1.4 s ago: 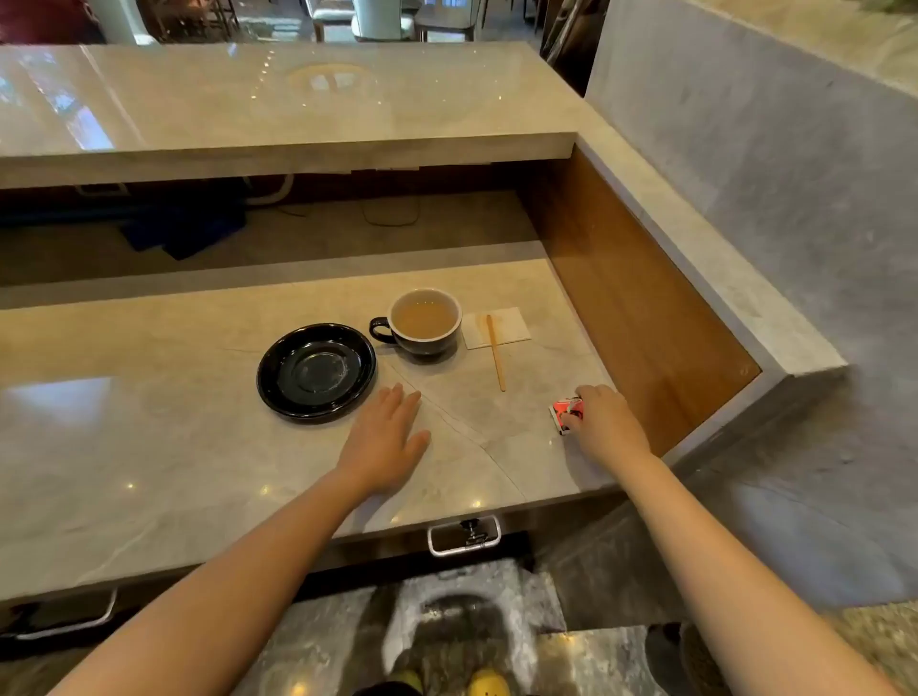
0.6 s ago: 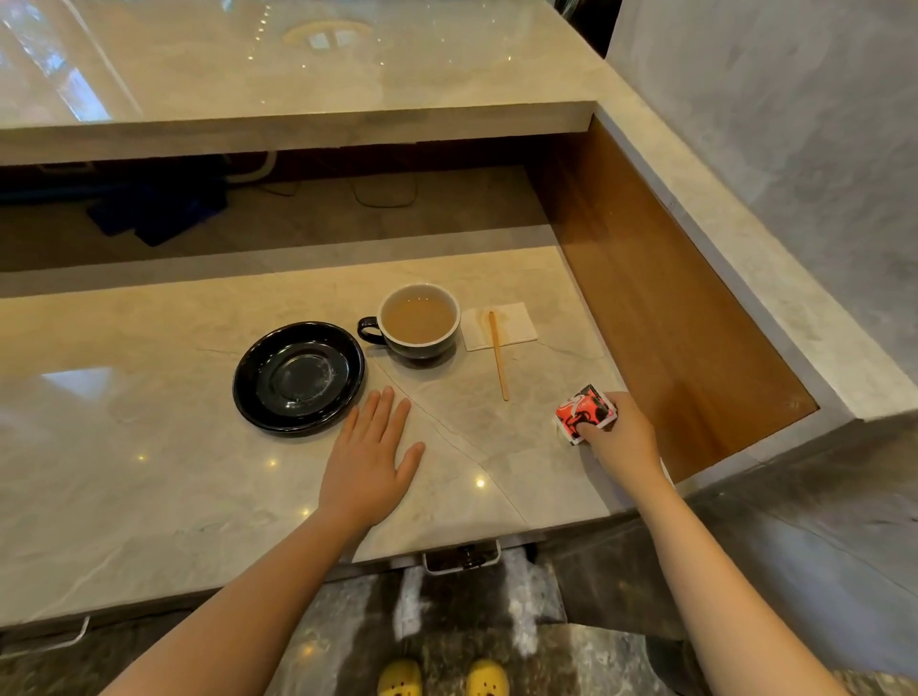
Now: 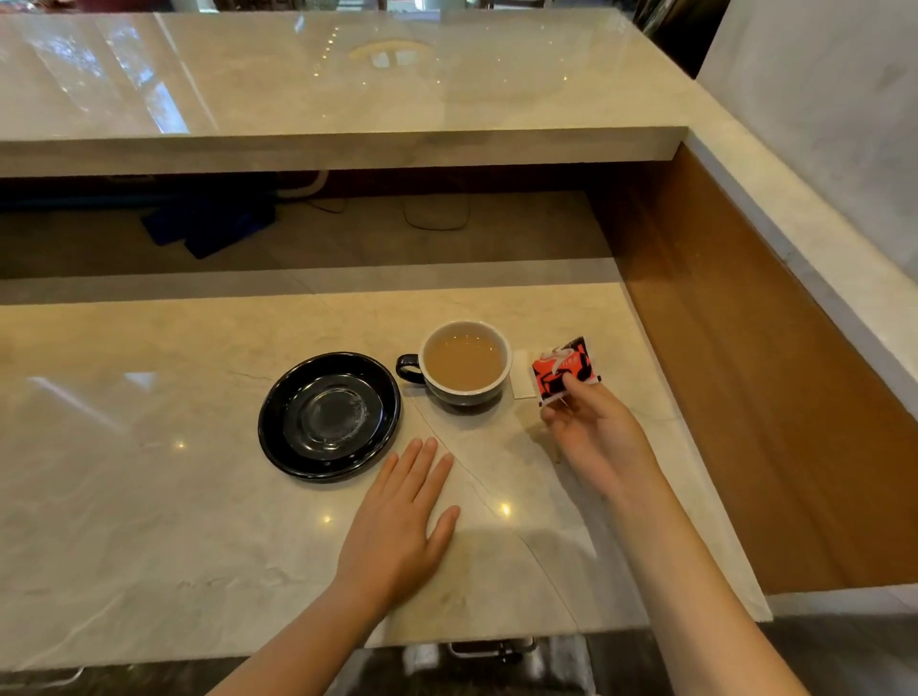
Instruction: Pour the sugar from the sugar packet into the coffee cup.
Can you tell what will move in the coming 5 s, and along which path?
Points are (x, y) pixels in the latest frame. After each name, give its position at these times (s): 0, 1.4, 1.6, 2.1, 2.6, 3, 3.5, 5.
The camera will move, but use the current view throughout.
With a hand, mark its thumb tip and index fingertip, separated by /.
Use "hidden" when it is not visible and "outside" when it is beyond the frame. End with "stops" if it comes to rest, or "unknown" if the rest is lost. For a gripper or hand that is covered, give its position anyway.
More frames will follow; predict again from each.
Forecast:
red and black sugar packet: (564, 369) (493, 320) (489, 318) (492, 318) (499, 318) (511, 311) (520, 313) (598, 466)
right hand: (557, 379)/(557, 371) (496, 322)/(498, 305) (491, 320)/(493, 303) (494, 322)/(495, 305) (502, 325)/(501, 317) (509, 321)/(505, 312) (509, 324)/(510, 308) (598, 452)/(600, 449)

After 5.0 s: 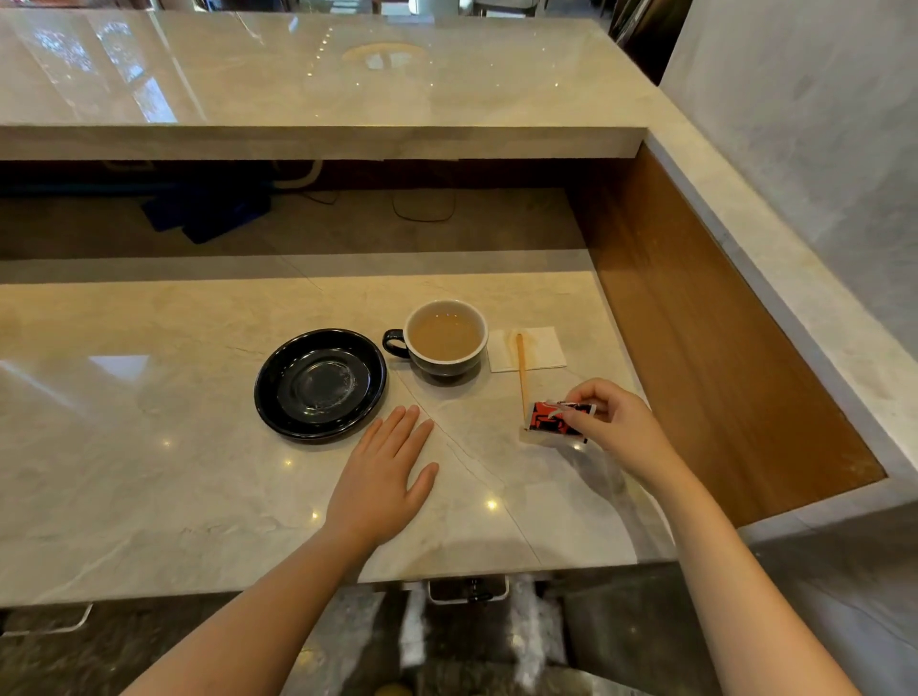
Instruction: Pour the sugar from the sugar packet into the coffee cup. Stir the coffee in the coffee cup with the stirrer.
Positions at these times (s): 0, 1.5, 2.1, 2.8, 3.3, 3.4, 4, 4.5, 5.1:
red and black sugar packet: (559, 419) hidden hidden (571, 452) stops
thin orange stirrer: (522, 376) (522, 376) (535, 359) (548, 336) (482, 299) (474, 316) (472, 325) (447, 331) (459, 339)
right hand: (562, 412)/(563, 408) (525, 406)/(544, 412) (554, 383)/(555, 396) (555, 339)/(549, 332) (517, 277)/(508, 284) (499, 295)/(493, 300) (487, 319)/(480, 320) (463, 331)/(451, 325) (474, 327)/(464, 329)

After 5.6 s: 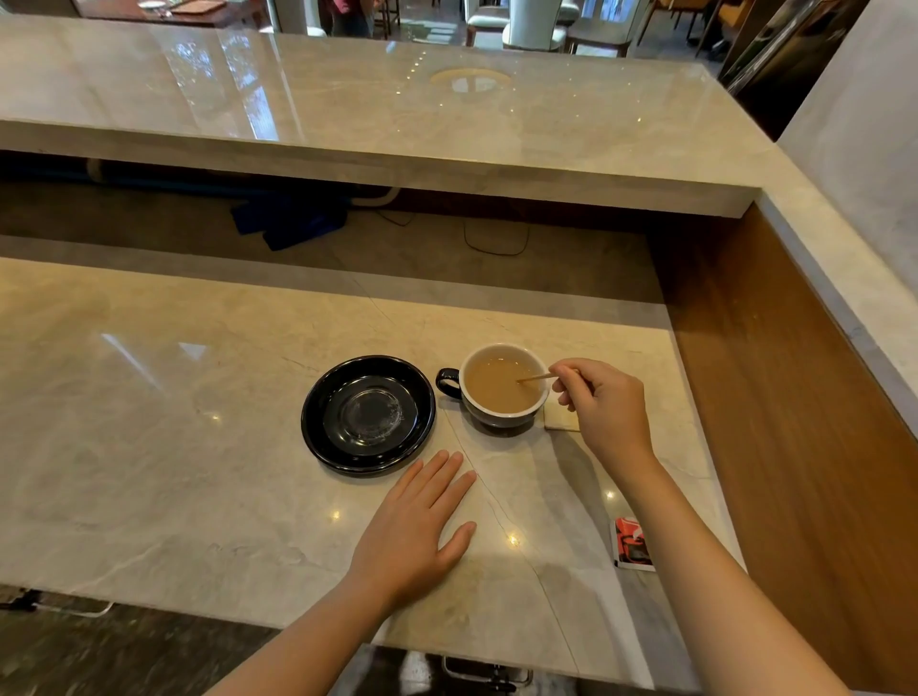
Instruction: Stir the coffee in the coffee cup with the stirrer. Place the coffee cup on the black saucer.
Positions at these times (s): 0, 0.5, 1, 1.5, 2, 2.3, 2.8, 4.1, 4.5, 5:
thin orange stirrer: (541, 376) (514, 391) (536, 394) (534, 382) (541, 361) (552, 366) (604, 403) (587, 436) (588, 449) (588, 449)
left hand: (474, 518)/(475, 464) (476, 519)/(475, 463) (475, 518)/(475, 462) (475, 520)/(475, 464) (475, 520)/(475, 464) (475, 520)/(475, 464) (475, 519)/(475, 464) (473, 520)/(472, 468) (473, 521)/(472, 467) (444, 397)/(443, 358)
right hand: (565, 367)/(550, 365) (536, 383)/(521, 382) (557, 387)/(547, 382) (559, 370)/(546, 366) (565, 353)/(556, 345) (579, 365)/(569, 354) (619, 415)/(617, 401) (587, 472)/(590, 478) (518, 492)/(515, 499) (484, 503)/(504, 453)

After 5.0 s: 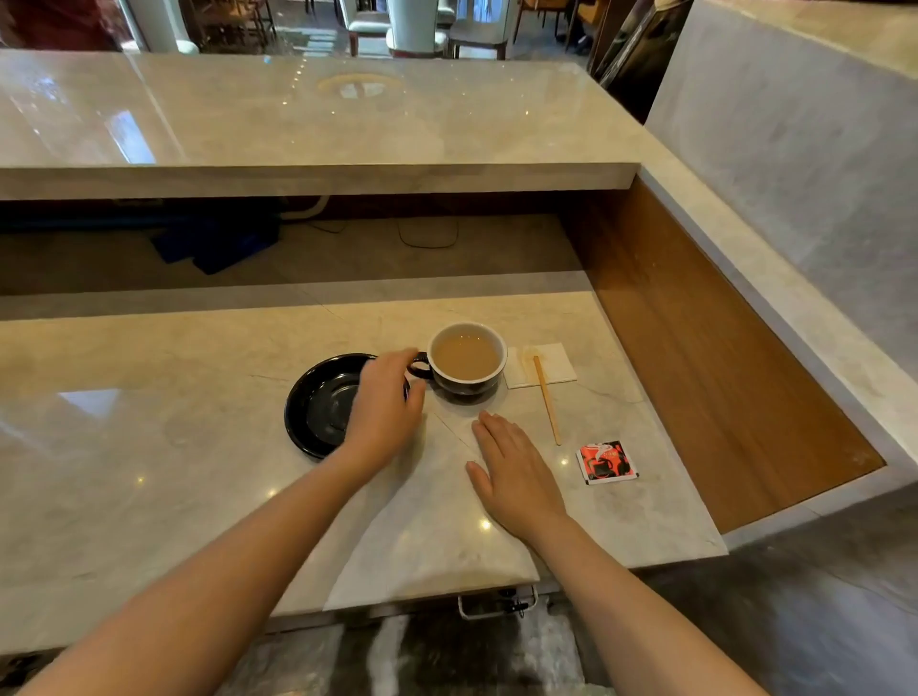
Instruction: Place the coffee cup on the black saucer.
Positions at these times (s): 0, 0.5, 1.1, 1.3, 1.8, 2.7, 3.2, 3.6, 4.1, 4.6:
black coffee cup with white rim: (466, 359) (467, 359) (468, 361) (469, 361) (452, 357) (355, 382) stops
left hand: (420, 376)/(411, 343) (425, 363)/(425, 357) (426, 362)/(426, 375) (425, 362)/(425, 374) (403, 362)/(402, 372) (303, 393)/(296, 407) (301, 402)/(303, 415) (298, 403)/(310, 392) stops

